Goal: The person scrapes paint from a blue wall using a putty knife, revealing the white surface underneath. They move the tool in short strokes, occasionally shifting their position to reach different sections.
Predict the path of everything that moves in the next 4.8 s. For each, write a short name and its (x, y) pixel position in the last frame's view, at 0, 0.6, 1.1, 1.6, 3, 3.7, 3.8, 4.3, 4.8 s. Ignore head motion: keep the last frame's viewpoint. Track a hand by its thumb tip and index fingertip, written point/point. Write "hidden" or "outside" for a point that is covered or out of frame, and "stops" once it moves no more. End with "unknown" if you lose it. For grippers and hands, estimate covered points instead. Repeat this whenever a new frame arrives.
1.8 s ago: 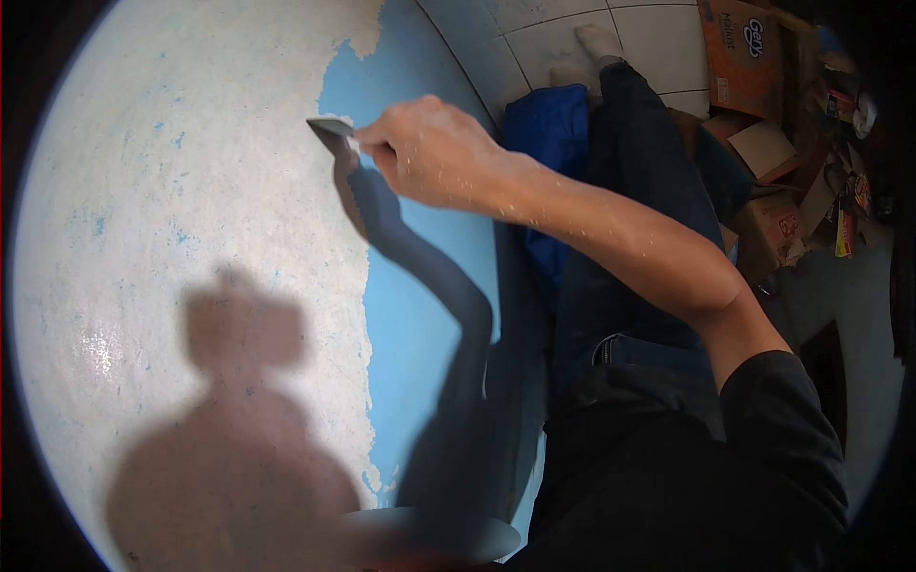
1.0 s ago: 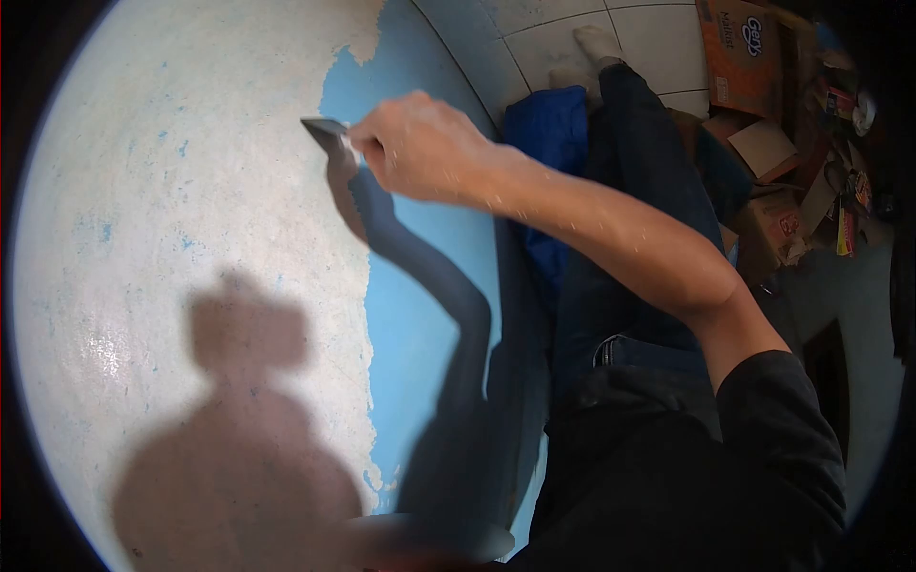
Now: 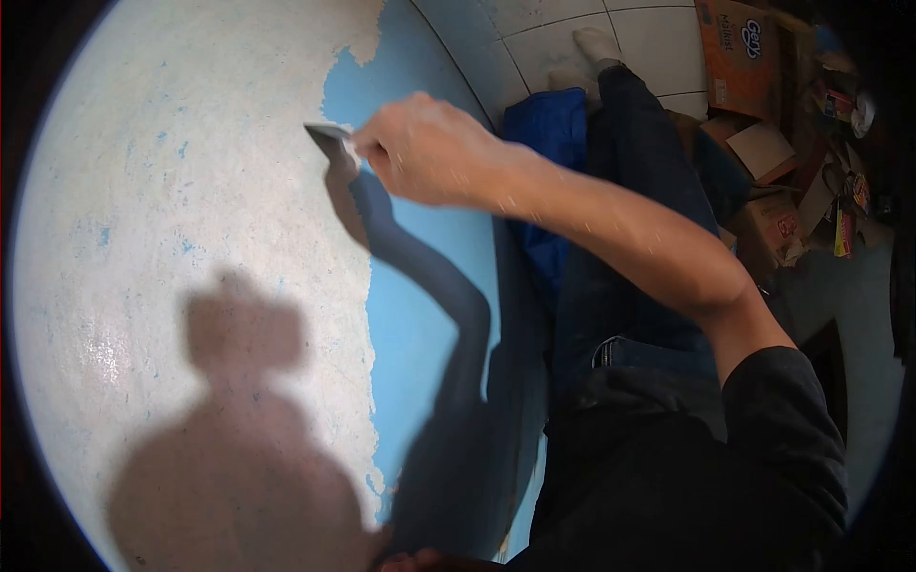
metal putty knife: (345, 134) (360, 152) (407, 157) (589, 57) (351, 138) (352, 143) (352, 125) (354, 129) (351, 140)
left hand: (361, 571)/(394, 562) (347, 566)/(398, 562) (371, 553)/(390, 550) (416, 390)/(437, 418) (574, 201)/(528, 182) (600, 265)/(611, 238) (605, 259)/(616, 231) (602, 253)/(613, 226) (599, 255)/(611, 226)
right hand: (375, 147)/(364, 148) (391, 166)/(384, 164) (431, 182)/(420, 163) (596, 76)/(589, 59) (387, 171)/(365, 144) (392, 170)/(366, 144) (394, 155)/(369, 131) (395, 158)/(375, 135) (394, 161)/(366, 137)

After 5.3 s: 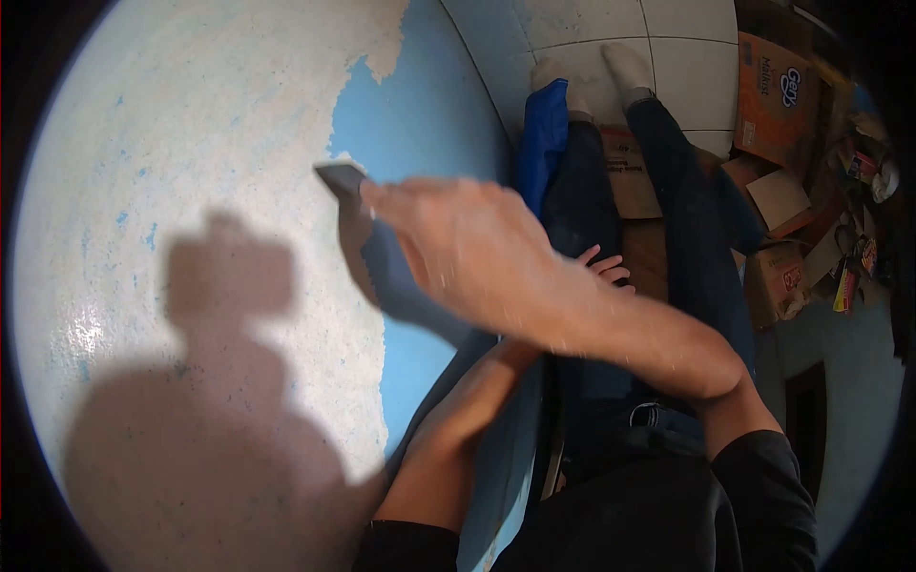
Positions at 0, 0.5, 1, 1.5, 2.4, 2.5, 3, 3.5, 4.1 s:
metal putty knife: (358, 183) (353, 170) (346, 157) (355, 147) (365, 190) (368, 185) (368, 198) (375, 171) (384, 194)
left hand: (601, 294)/(620, 276) (609, 309)/(625, 288) (616, 318)/(633, 290) (617, 315)/(632, 289) (618, 317)/(630, 284) (617, 321)/(629, 288) (615, 326)/(628, 290) (611, 314)/(626, 286) (612, 316)/(628, 287)
right hand: (409, 226)/(380, 195) (405, 216)/(380, 182) (412, 216)/(368, 175) (404, 219)/(363, 165) (413, 241)/(367, 182) (419, 246)/(372, 190) (413, 250)/(377, 207) (423, 215)/(394, 178) (433, 242)/(402, 199)

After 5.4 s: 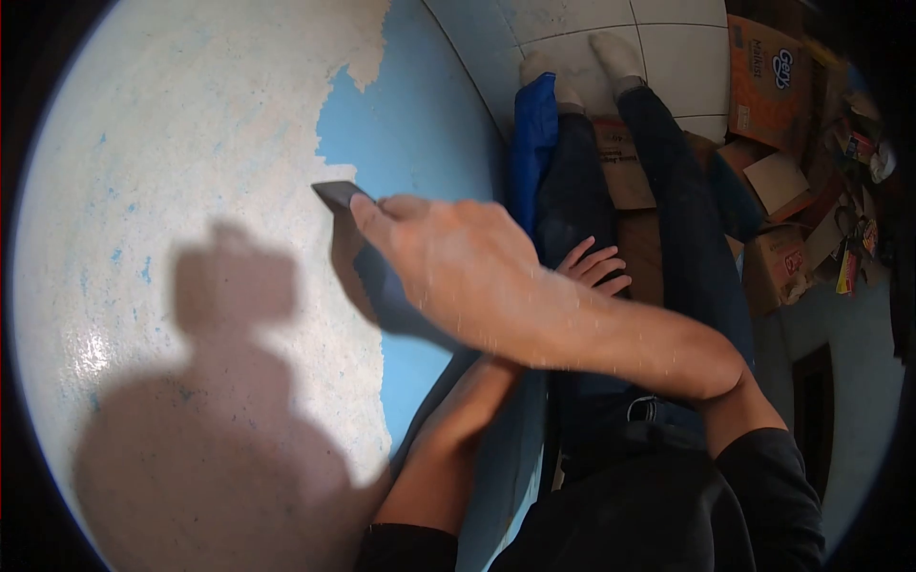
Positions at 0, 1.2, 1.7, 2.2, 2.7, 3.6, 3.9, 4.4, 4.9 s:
metal putty knife: (355, 197) (346, 183) (359, 215) (368, 208) (366, 175) (361, 181) (359, 175) (354, 182) (340, 188)
right hand: (414, 243)/(371, 195) (409, 240)/(368, 185) (413, 257)/(382, 217) (420, 244)/(393, 209) (413, 220)/(387, 189) (413, 222)/(367, 184) (419, 234)/(372, 189) (403, 230)/(375, 200) (396, 239)/(352, 204)

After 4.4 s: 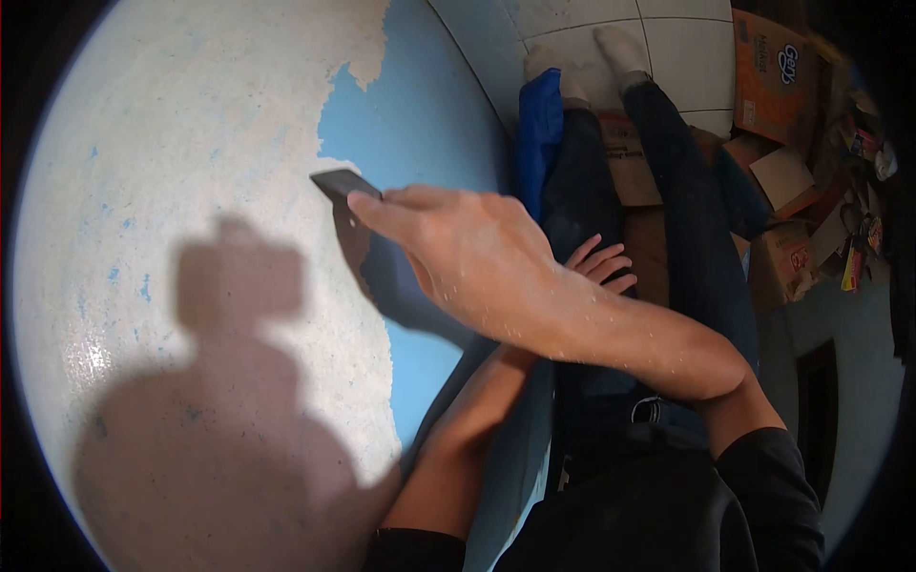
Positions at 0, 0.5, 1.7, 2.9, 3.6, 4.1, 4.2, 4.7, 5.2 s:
metal putty knife: (358, 187) (343, 194) (355, 166) (374, 154) (364, 193) (362, 207) (359, 188) (357, 183) (357, 192)
right hand: (409, 236)/(380, 205) (403, 246)/(356, 210) (405, 214)/(377, 178) (418, 208)/(386, 159) (419, 236)/(386, 197) (419, 242)/(390, 209) (413, 231)/(387, 197) (416, 225)/(390, 193) (409, 225)/(381, 189)

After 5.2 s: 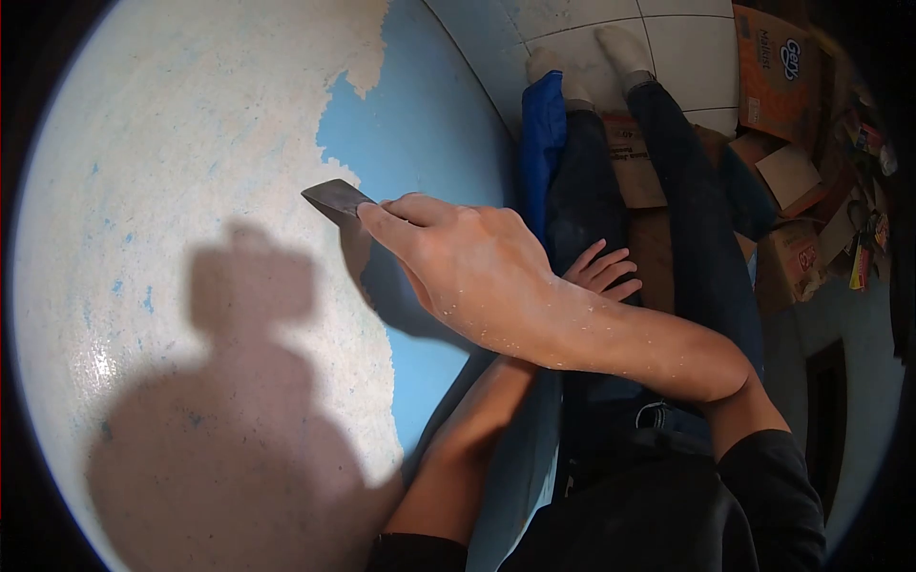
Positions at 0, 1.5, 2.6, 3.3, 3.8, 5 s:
metal putty knife: (353, 202) (345, 143) (335, 161) (347, 124) (341, 126) (330, 156)
right hand: (406, 234)/(378, 199) (406, 204)/(359, 167) (405, 200)/(364, 172) (404, 172)/(368, 143) (384, 162)/(378, 151) (384, 182)/(364, 170)

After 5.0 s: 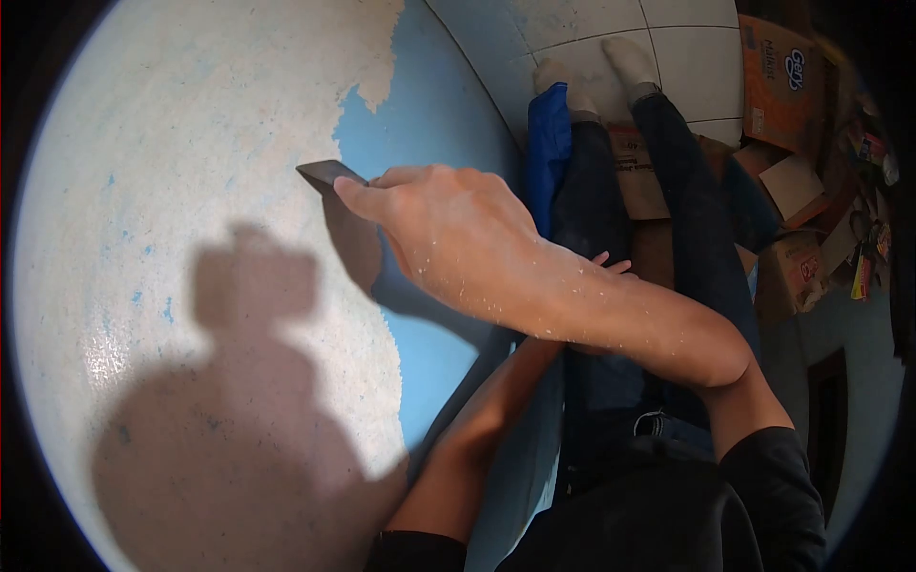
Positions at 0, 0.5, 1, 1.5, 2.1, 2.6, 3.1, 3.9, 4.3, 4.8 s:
metal putty knife: (343, 174) (348, 168) (362, 174) (387, 172) (377, 189) (380, 198) (380, 198) (380, 209) (379, 187) (374, 187)
right hand: (396, 201)/(376, 189) (397, 207)/(361, 178) (422, 210)/(391, 183) (431, 229)/(399, 188) (428, 250)/(407, 208) (427, 253)/(404, 215) (435, 235)/(416, 211) (426, 236)/(402, 207) (430, 230)/(413, 208) (430, 235)/(398, 193)

